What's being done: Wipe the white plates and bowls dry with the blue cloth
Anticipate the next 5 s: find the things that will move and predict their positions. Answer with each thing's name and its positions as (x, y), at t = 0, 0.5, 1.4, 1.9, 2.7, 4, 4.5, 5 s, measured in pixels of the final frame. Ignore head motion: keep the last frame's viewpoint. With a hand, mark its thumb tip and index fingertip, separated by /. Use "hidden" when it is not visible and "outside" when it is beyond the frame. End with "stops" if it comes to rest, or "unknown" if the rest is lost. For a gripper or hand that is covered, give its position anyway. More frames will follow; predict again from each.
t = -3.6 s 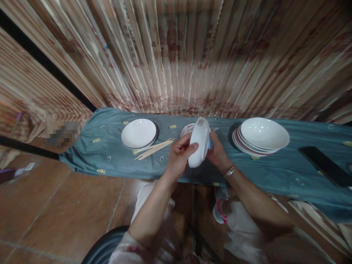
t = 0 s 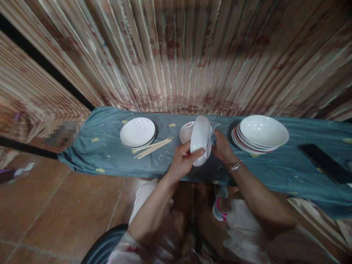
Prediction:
white bowl with red floral print: (201, 141) (197, 133) (197, 146) (201, 144) (200, 150) (193, 137) (184, 133) (179, 131)
light blue cloth: (210, 135) (206, 144) (211, 133) (211, 122) (199, 133) (207, 131) (202, 136) (193, 144)
left hand: (207, 151)/(205, 151) (205, 149)/(204, 142) (195, 141)/(198, 142) (205, 151)/(204, 150) (207, 152)/(203, 153) (195, 142)/(193, 138) (184, 135)/(181, 127) (175, 130)/(171, 121)

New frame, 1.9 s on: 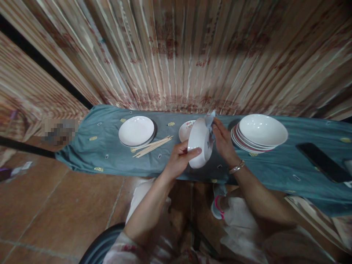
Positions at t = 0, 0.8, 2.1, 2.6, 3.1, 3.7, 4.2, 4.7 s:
white bowl with red floral print: (200, 143) (198, 149) (192, 136) (183, 132) (177, 130) (188, 136) (187, 134) (181, 132)
light blue cloth: (211, 121) (198, 132) (206, 130) (201, 135) (192, 143) (194, 134) (198, 130) (194, 136)
left hand: (204, 150)/(203, 149) (206, 151)/(202, 152) (194, 141)/(192, 136) (183, 133)/(179, 126) (173, 128)/(170, 120) (190, 137)/(188, 129) (189, 137)/(186, 129) (182, 133)/(178, 125)
right hand: (212, 126)/(207, 118) (202, 138)/(194, 124) (205, 130)/(203, 123) (203, 135)/(199, 128) (188, 156)/(195, 135) (191, 148)/(191, 124) (196, 142)/(197, 123) (193, 150)/(192, 131)

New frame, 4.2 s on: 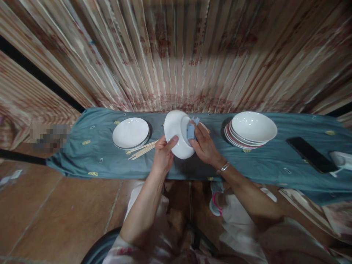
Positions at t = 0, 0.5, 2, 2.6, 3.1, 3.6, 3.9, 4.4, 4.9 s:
white bowl with red floral print: (180, 134) (173, 132) (171, 131) (176, 134) (179, 135) (175, 132) (173, 131) (177, 129) (187, 128)
light blue cloth: (192, 130) (188, 136) (185, 136) (183, 134) (190, 125) (189, 132) (185, 138) (186, 135) (201, 143)
left hand: (182, 137)/(179, 129) (175, 133)/(171, 126) (172, 132)/(169, 124) (180, 137)/(178, 128) (183, 137)/(181, 131) (178, 134)/(175, 126) (175, 133)/(172, 125) (183, 136)/(182, 133) (195, 144)/(200, 134)
right hand: (190, 141)/(191, 122) (188, 149)/(186, 131) (186, 147)/(183, 130) (184, 147)/(180, 126) (190, 135)/(189, 118) (188, 143)/(187, 127) (187, 149)/(183, 132) (188, 144)/(184, 126) (201, 132)/(192, 129)

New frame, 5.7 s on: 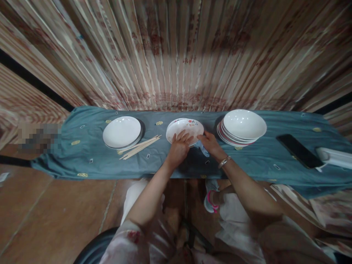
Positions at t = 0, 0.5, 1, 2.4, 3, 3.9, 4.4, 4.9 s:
light blue cloth: (202, 148) (204, 148) (205, 148) (183, 144) (178, 145) (171, 151) (175, 127) (164, 122)
white plate with dark rim: (122, 131) (122, 131) (122, 131) (122, 132) (123, 134) (143, 137) (156, 133) (159, 142)
left hand: (189, 146)/(194, 138) (184, 148)/(187, 144) (184, 149)/(186, 147) (135, 143)/(138, 140) (134, 144)/(137, 142) (153, 147)/(157, 143) (159, 139)/(160, 135) (164, 139)/(163, 134)
right hand: (197, 136)/(197, 137) (199, 136)/(198, 136) (198, 138)/(201, 136) (179, 134)/(175, 136) (173, 134)/(170, 138) (164, 140)/(164, 145) (177, 126)/(177, 117) (167, 138)/(162, 119)

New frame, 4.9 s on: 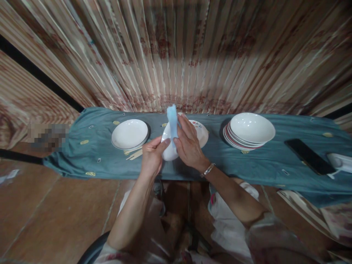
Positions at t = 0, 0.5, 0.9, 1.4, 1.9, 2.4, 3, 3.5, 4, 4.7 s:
light blue cloth: (173, 123) (172, 123) (192, 116) (191, 138) (187, 143) (180, 152) (191, 142) (197, 145) (200, 144) (187, 143)
white plate with dark rim: (170, 142) (173, 144) (180, 137) (179, 135) (182, 133) (181, 132) (177, 134) (179, 132) (182, 132) (181, 127)
left hand: (174, 140)/(172, 135) (177, 141)/(175, 136) (178, 140)/(177, 137) (177, 139)/(175, 135) (180, 140)/(180, 136) (180, 140)/(181, 136) (185, 148)/(189, 143) (188, 151)/(193, 146) (191, 154)/(181, 128) (172, 138)/(170, 135)
right hand: (175, 139)/(171, 120) (177, 139)/(169, 122) (194, 123)/(190, 113) (193, 127)/(187, 127) (189, 133)/(183, 134) (181, 141)/(172, 149) (197, 125)/(184, 133) (192, 131)/(188, 131) (198, 127)/(191, 127) unknown

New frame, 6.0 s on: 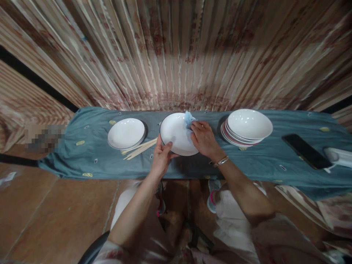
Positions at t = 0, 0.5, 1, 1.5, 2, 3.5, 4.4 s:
light blue cloth: (189, 120) (181, 124) (164, 135) (166, 143) (180, 137) (190, 128) (174, 128)
white plate with dark rim: (180, 134) (191, 140) (186, 136) (179, 132) (175, 132) (188, 140) (195, 139)
left hand: (174, 142)/(165, 130) (181, 144)/(175, 132) (177, 144)/(172, 138) (170, 140)/(164, 137) (168, 140)/(157, 127) (177, 145)/(172, 132) (180, 141)/(179, 134)
right hand: (191, 133)/(186, 130) (187, 134)/(180, 124) (174, 148)/(164, 145) (176, 153)/(172, 155) (186, 144)/(186, 148) (192, 132)/(191, 124) (180, 140)/(171, 131)

